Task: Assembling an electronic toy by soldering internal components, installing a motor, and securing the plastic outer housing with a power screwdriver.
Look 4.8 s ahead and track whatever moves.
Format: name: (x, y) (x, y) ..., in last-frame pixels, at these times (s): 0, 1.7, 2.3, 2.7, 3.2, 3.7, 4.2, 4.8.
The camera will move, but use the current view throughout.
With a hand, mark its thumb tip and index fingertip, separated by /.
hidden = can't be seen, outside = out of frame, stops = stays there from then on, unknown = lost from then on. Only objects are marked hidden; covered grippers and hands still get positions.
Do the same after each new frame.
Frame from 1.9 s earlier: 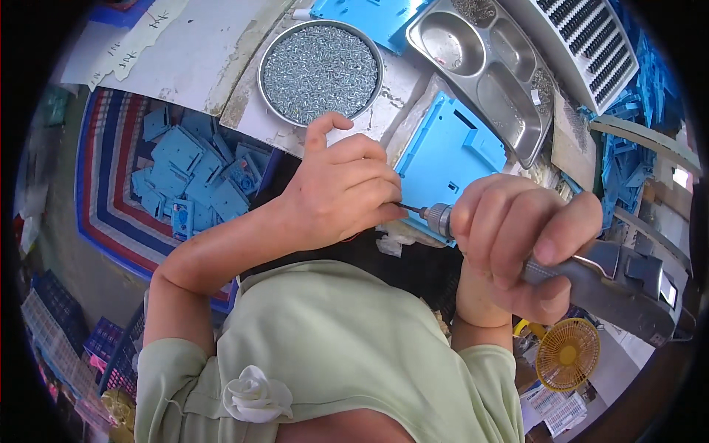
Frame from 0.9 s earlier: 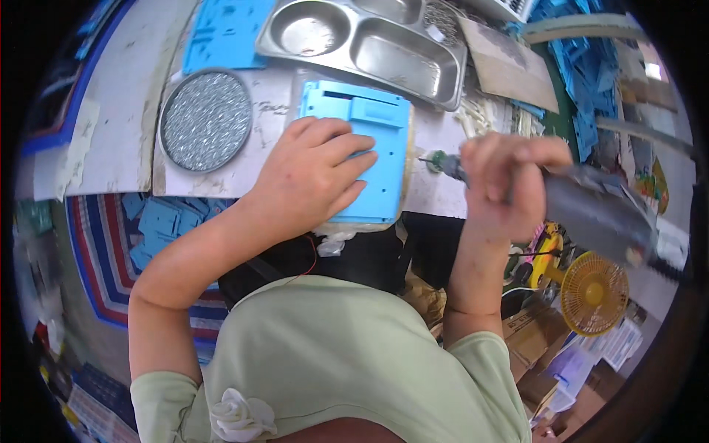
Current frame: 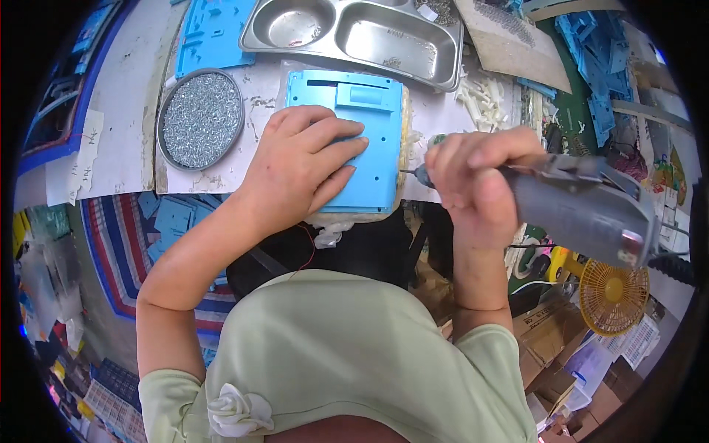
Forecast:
grey power screwdriver: (554, 205) outside stops
open blue toy housing with circuit board: hidden hidden (345, 148) (343, 141) (343, 141) (342, 139) (344, 133) (344, 148)
left hand: (341, 167)/(362, 137) outside (320, 224)/(321, 212) (313, 217)/(314, 205) (327, 218)/(330, 197) (290, 203)/(288, 200) (292, 224)/(292, 212) (295, 231)/(298, 217)
right hand: (483, 176)/(477, 150) (441, 15)/outside (397, 139)/(412, 147) (409, 104)/(415, 113) (435, 110)/(433, 115) (336, 209)/(334, 185) (308, 221)/(306, 193) outside

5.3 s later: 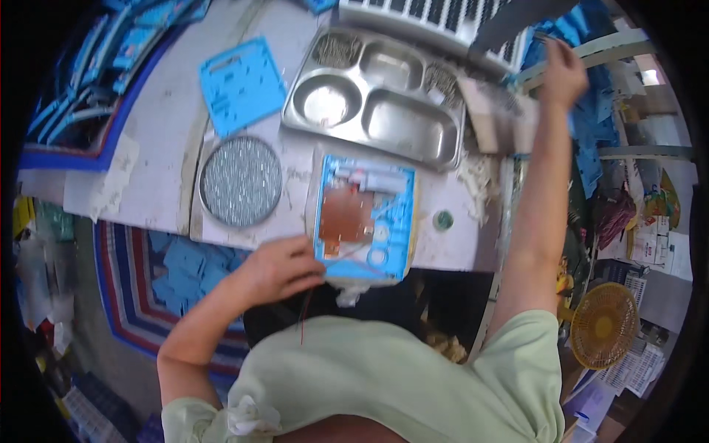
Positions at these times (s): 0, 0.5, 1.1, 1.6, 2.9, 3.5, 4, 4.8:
white plastic latch: hidden hidden hidden (484, 207) (417, 248) (395, 238) stops
left hand: (318, 283)/(321, 270) (314, 283)/(321, 269) (316, 284)/(322, 272) (408, 119)/(422, 114) (386, 223)/(390, 214) (370, 226)/(372, 218) (369, 248)/(384, 238) (375, 245)/(383, 236)
right hand: (546, 38)/(555, 36) (390, 255)/(386, 249) (471, 185)/(472, 179) (480, 222)/(485, 212) (419, 261)/(428, 245) (406, 254)/(404, 236) (391, 248)/(394, 238) (531, 213)/(536, 213)

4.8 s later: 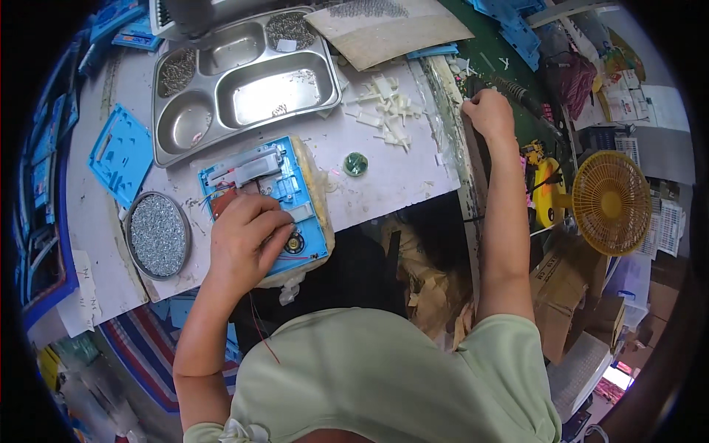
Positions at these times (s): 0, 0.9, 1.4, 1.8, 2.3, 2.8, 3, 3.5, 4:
small silver motor: hidden (364, 169) (405, 155) (371, 153) (357, 159) (307, 217) (309, 224) (305, 227) (301, 247)
left hand: (286, 229)/(286, 217) (348, 130)/(350, 110) (337, 17)/(328, 11) (358, 6)/(354, 1) (291, 232)/(294, 221) (300, 242)/(288, 222) (296, 239)/(282, 222) (285, 242)/(276, 237) (286, 252)/(275, 240)
right hand: (468, 106)/(475, 104) (379, 170)/(381, 168) (413, 171)/(397, 132) (380, 170)/(366, 145) (371, 166)/(347, 148) (316, 236)/(290, 199) (318, 237)/(293, 204) (313, 239)/(292, 195) (316, 250)/(294, 244)

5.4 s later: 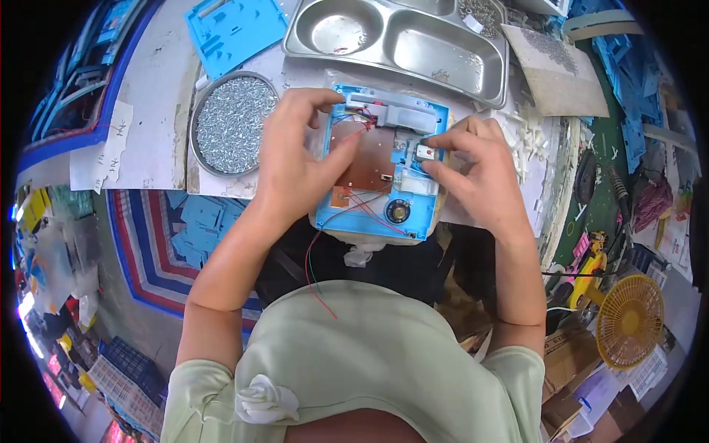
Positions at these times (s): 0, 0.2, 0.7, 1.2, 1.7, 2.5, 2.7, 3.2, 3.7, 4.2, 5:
black soldering iron: (618, 186) (618, 186) (618, 186) (618, 186) (618, 186) (618, 186) (618, 186) (618, 186) (618, 186) (618, 186) (624, 208)
left hand: (347, 135)/(337, 104) (344, 143)/(337, 111) (344, 147)/(343, 124) (391, 151)/(400, 135) (386, 142)/(392, 134) (373, 138)/(374, 128) (371, 141)/(373, 129) (355, 123)/(351, 105) (412, 147)/(417, 137) (412, 150)/(417, 142) (405, 160)/(419, 152)
right hand: (432, 167)/(435, 146) (431, 156)/(435, 135) (390, 157)/(390, 149) (418, 150)/(426, 147) (417, 154)/(425, 147) (398, 150)/(400, 135) (401, 151)/(406, 136) (436, 150)/(441, 144) (430, 151)/(439, 144) (542, 194)/(554, 184) (628, 231)/(624, 231)

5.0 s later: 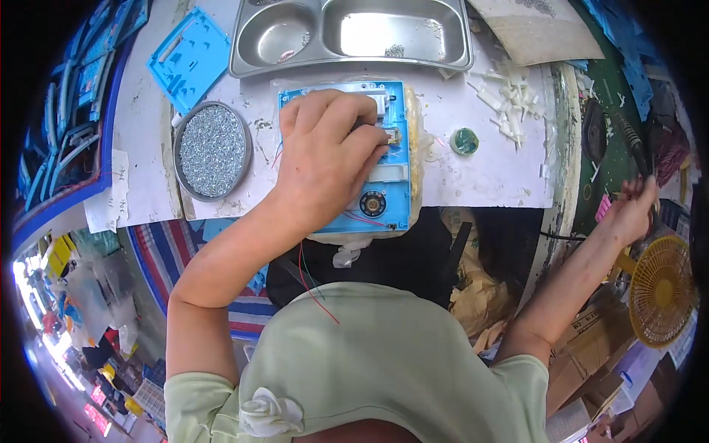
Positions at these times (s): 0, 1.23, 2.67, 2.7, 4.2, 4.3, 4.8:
black soldering iron: (641, 161) (459, 173) (476, 179) (477, 178) (464, 185) stops
right hand: (651, 187)/(647, 188) (463, 205)/(477, 186) (468, 209)/(485, 192) (468, 209)/(485, 191) (457, 215)/(473, 196) stops

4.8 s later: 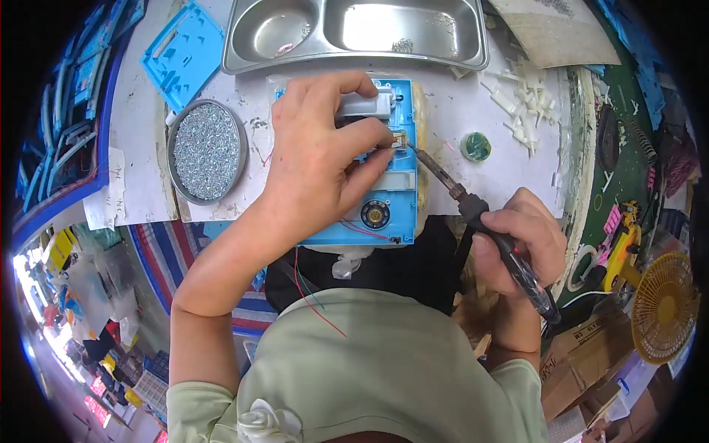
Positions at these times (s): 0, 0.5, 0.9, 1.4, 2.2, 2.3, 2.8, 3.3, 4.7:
black soldering iron: (484, 219) (479, 219) (481, 218) (481, 218) (497, 218) (498, 218) (500, 218) (500, 219) (510, 170)
right hand: (468, 229)/(488, 210) (465, 228)/(483, 210) (466, 231)/(486, 209) (468, 227)/(487, 205) (483, 229)/(505, 209) (484, 228)/(505, 209) (484, 228)/(506, 208) (485, 228)/(506, 209) (499, 202)/(509, 147)

